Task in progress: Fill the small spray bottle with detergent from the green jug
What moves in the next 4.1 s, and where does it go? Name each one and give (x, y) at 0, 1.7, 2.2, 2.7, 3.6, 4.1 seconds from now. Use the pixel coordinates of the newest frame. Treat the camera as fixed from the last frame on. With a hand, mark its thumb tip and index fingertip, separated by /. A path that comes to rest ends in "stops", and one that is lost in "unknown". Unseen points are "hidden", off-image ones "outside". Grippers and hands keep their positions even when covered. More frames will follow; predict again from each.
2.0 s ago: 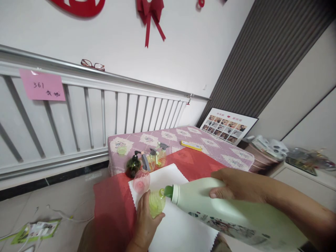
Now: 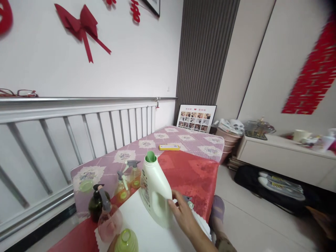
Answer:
pale green detergent jug: (156, 192) (151, 185) stops
small yellow-green ribbed spray bottle: hidden outside outside outside (141, 251) outside
grey and green trigger spray head: (188, 204) (193, 213) (157, 223) (147, 235) (139, 242) (140, 235)
right hand: (168, 196)/(166, 191) (176, 210)/(178, 201) (144, 228)/(147, 214) (138, 247)/(138, 230) (137, 244)/(139, 230) (137, 250)/(138, 219)

